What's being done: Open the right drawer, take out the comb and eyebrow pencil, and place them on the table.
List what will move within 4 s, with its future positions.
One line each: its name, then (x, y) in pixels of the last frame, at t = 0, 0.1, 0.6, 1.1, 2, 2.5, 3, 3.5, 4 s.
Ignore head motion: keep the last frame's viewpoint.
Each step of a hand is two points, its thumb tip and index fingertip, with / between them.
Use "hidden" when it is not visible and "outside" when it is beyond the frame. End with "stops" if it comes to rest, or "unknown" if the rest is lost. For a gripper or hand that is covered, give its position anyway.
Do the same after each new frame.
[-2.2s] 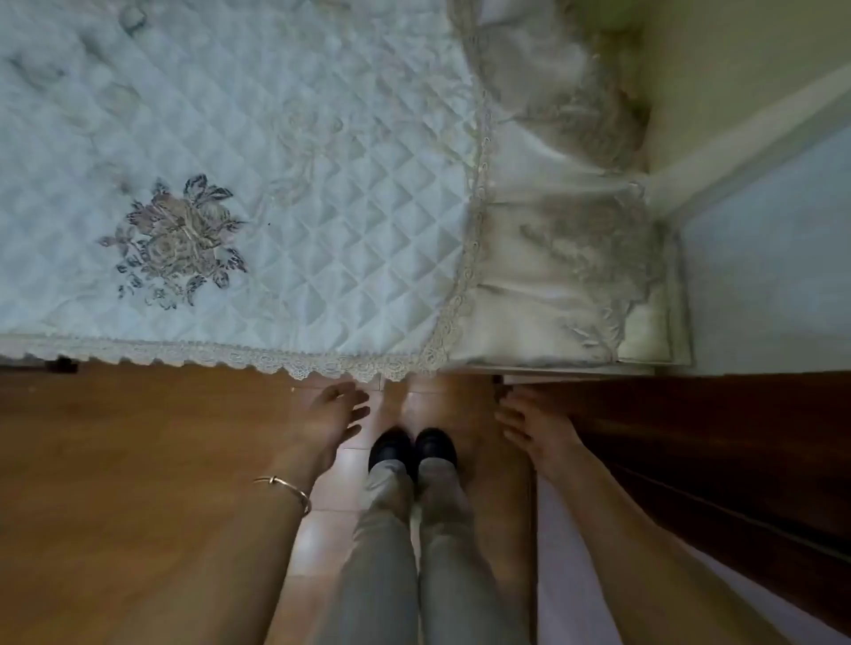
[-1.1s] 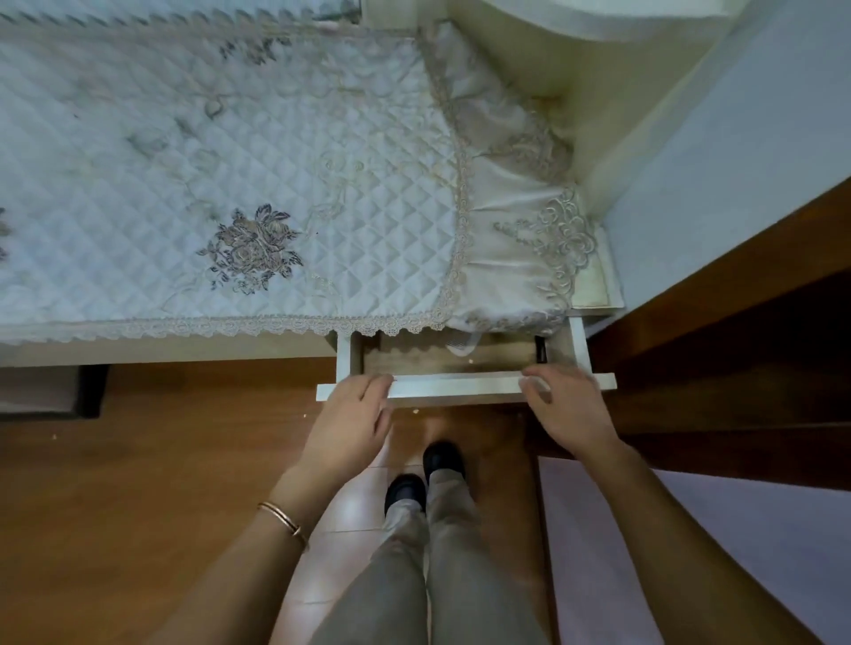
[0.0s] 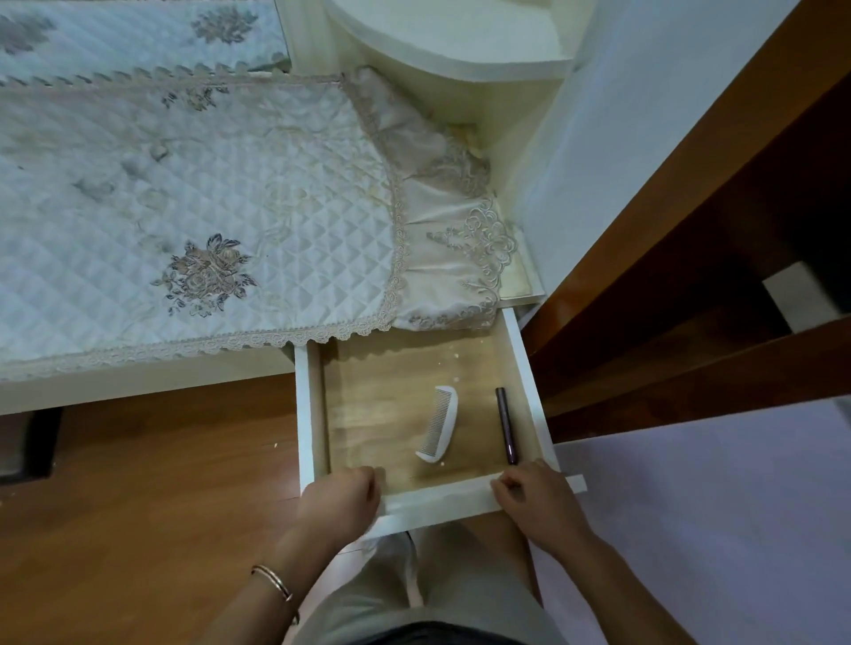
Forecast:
small white wooden drawer: (419, 426) (417, 421) (417, 421) (417, 421) (417, 421) (417, 421) (429, 426) (421, 371) (410, 350)
white comb: (439, 424) (439, 424) (446, 404) (418, 411) (288, 240) stops
thick black eyebrow pencil: (507, 424) (507, 424) (502, 396) (466, 403) (353, 233) stops
left hand: (380, 472)/(373, 488) (407, 454)/(402, 467) (441, 437)/(427, 405) (411, 429)/(409, 420) (275, 240)/(263, 232) (338, 458)/(350, 443) (350, 545)/(349, 526) (338, 426)/(328, 390) (324, 358)/(314, 313)
right hand: (492, 480)/(491, 491) (491, 476)/(493, 491) (493, 428)/(492, 414) (472, 421)/(474, 410) (348, 231)/(360, 211) (469, 442)/(471, 440) (497, 513)/(499, 493) (469, 410)/(477, 386) (454, 335)/(466, 291)

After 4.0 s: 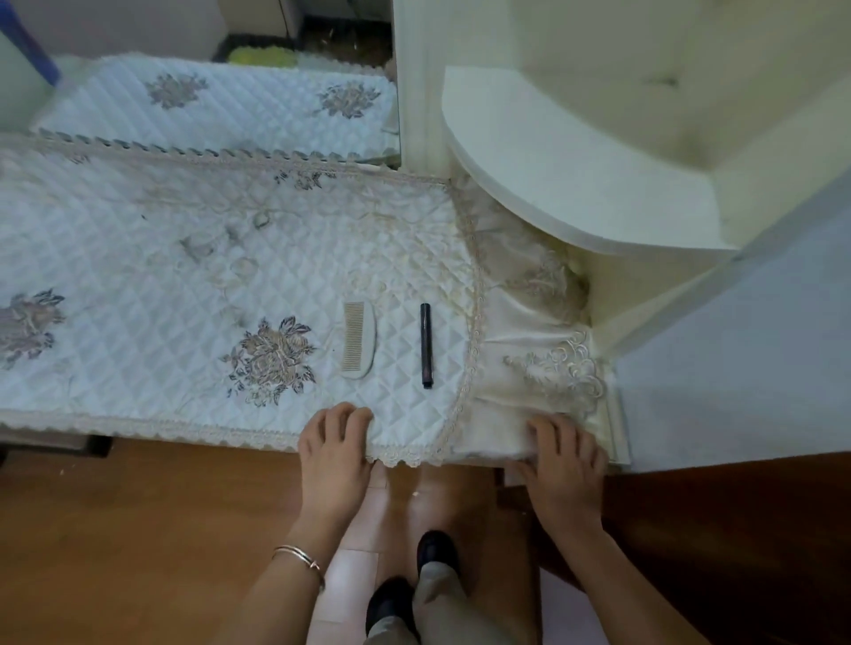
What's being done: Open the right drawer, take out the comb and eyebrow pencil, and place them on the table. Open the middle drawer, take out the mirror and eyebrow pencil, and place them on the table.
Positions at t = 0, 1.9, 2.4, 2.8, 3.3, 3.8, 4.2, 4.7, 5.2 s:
wide white wooden drawer: (182, 425) (182, 425) (182, 425) (171, 437) (156, 453) (138, 473) outside outside outside
left hand: (366, 472)/(367, 424) outside unknown
right hand: (512, 477)/(536, 432) (235, 617)/(229, 621) unknown

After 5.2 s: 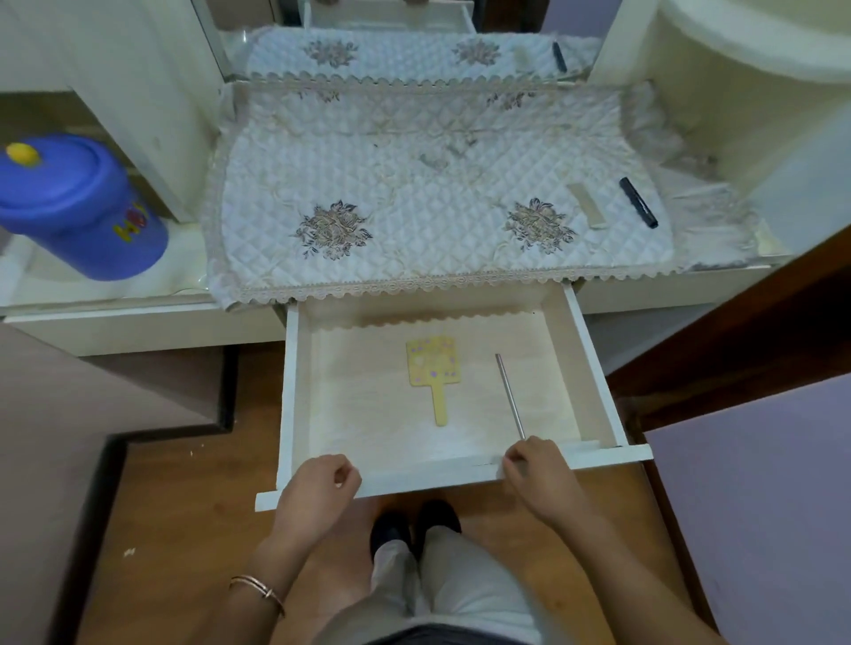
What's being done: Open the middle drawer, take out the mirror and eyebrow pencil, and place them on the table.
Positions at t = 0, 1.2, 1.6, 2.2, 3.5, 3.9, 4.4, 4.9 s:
wide white wooden drawer: (445, 396) (480, 296) (480, 296) (480, 296) (455, 398) (447, 364) (440, 312) (433, 306)
yellow hand mirror: (433, 370) (439, 364) (459, 346) (425, 201) stops
thin silver eyebrow pencil: (509, 395) (505, 376) (517, 347) (493, 219) stops
left hand: (354, 468)/(352, 488) (448, 406)/(428, 401) (450, 386)/(449, 376) (430, 221)/(422, 222) (375, 500)/(368, 479) (375, 437)/(367, 428) (360, 337)/(338, 287) (352, 318)/(341, 287)
right hand: (506, 458)/(504, 466) (512, 395)/(510, 389) (517, 359)/(516, 348) (498, 213)/(494, 208) (530, 475)/(535, 455) (514, 437)/(524, 422) (490, 324)/(498, 276) (499, 277)/(495, 271)

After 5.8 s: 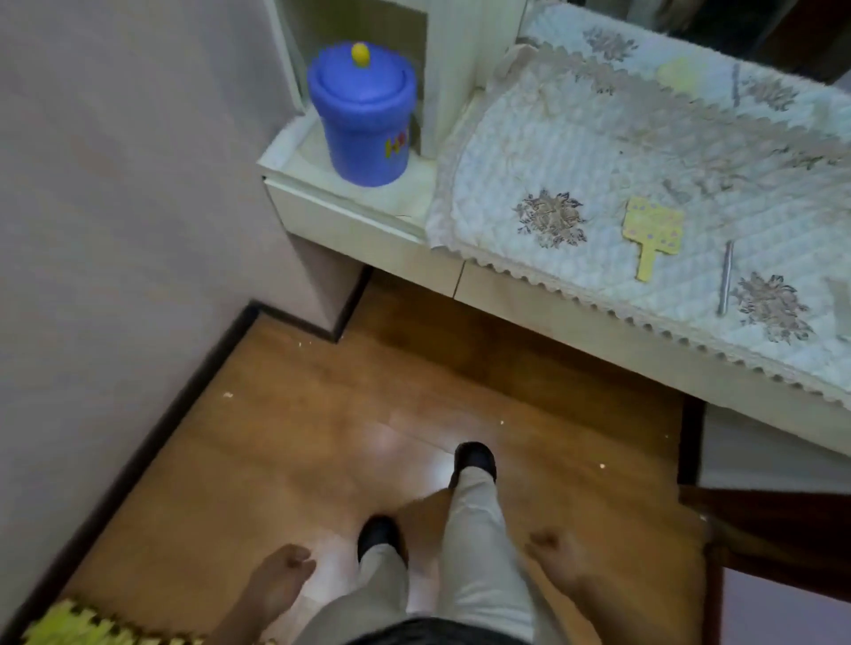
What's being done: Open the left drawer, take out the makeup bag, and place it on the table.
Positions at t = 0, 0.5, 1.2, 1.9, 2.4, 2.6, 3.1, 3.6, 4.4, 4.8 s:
small white wooden drawer: (366, 239) (366, 239) (366, 239) (366, 239) (356, 237) (357, 240) (345, 224) (348, 235) (324, 278) (333, 288)
left hand: (313, 568)/(309, 569) (256, 491)/(259, 499) (220, 327)/(225, 331) (272, 272)/(280, 277) (314, 248)/(321, 240) (309, 245)/(320, 248) (278, 237)/(281, 235) (286, 223)/(298, 227) (239, 291)/(227, 303) (250, 261)/(244, 272)
right hand: (531, 550)/(523, 559) (458, 457)/(461, 462) (410, 364)/(408, 375) (372, 317)/(370, 327) (402, 279)/(402, 274) (399, 281)/(396, 273) (372, 277)/(372, 277) (377, 264)/(394, 266) (336, 339)/(328, 353) (343, 318)/(337, 332)

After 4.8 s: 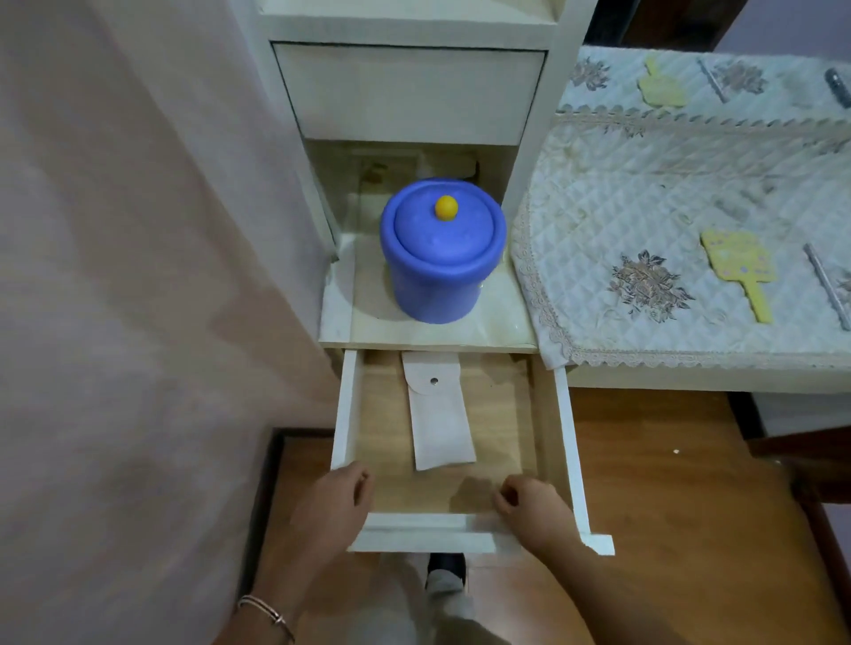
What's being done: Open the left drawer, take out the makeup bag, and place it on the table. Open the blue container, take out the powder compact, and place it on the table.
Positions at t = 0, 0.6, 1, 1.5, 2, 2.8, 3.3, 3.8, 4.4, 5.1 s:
small white wooden drawer: (455, 450) (455, 450) (455, 450) (455, 450) (455, 450) (455, 450) (456, 460) (456, 409) (452, 343) (467, 321)
white makeup pouch with snap: (439, 410) (433, 414) (463, 425) (539, 398) (562, 263) (570, 251) stops
left hand: (369, 472)/(366, 487) (356, 439)/(340, 411) (356, 431)/(344, 417) (371, 455)/(349, 427) (369, 444)/(350, 419) (359, 488)/(344, 451) (354, 545)/(345, 508) (357, 467)/(349, 424) (365, 393)/(366, 335) (374, 377)/(365, 366)
right hand: (493, 489)/(502, 513) (427, 427)/(466, 415) (466, 432)/(483, 422) (557, 404)/(559, 400) (565, 274)/(598, 259) (530, 472)/(530, 439) (523, 571)/(535, 549) (510, 483)/(530, 445) (506, 387)/(523, 347) (517, 380)/(522, 342)

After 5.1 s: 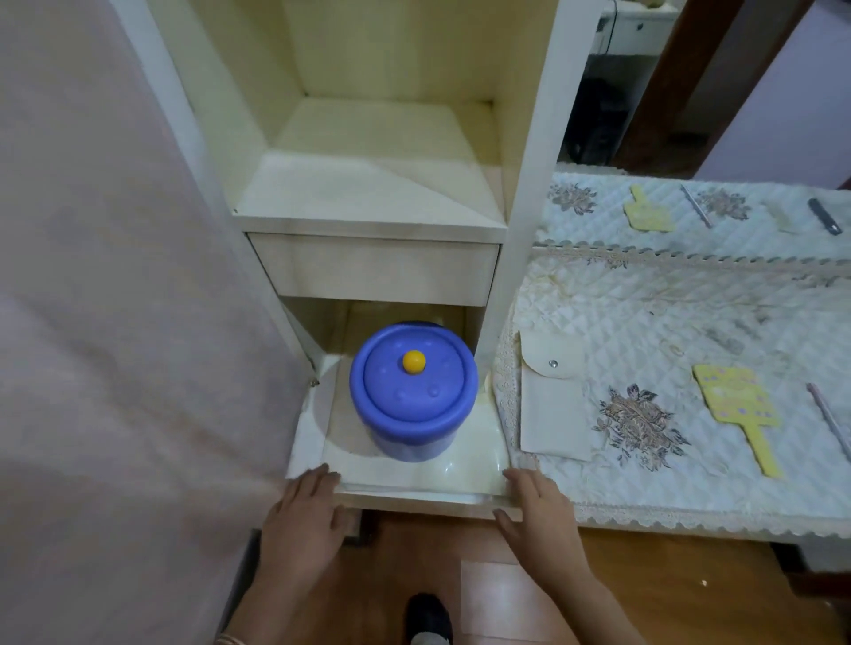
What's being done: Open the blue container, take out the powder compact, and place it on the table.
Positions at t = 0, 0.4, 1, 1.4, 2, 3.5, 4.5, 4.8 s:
blue lid with yellow knob: (414, 376) (414, 376) (424, 366) (507, 388) (523, 401) (402, 375) stops
round white powder compact: hidden hidden (397, 399) (430, 389) (433, 387) (470, 391) (850, 575) (789, 522)
left hand: (337, 525)/(331, 506) (357, 406)/(334, 378) (392, 406)/(376, 352) (447, 408)/(436, 366) (430, 409)/(432, 366) (479, 452)/(488, 336) outside (811, 564)/(791, 509)
right hand: (494, 533)/(499, 488) (458, 395)/(457, 377) (432, 351)/(430, 347) (519, 375)/(513, 372) (537, 389)/(537, 380) (450, 422)/(478, 350) outside/(825, 541) (807, 535)/(774, 499)

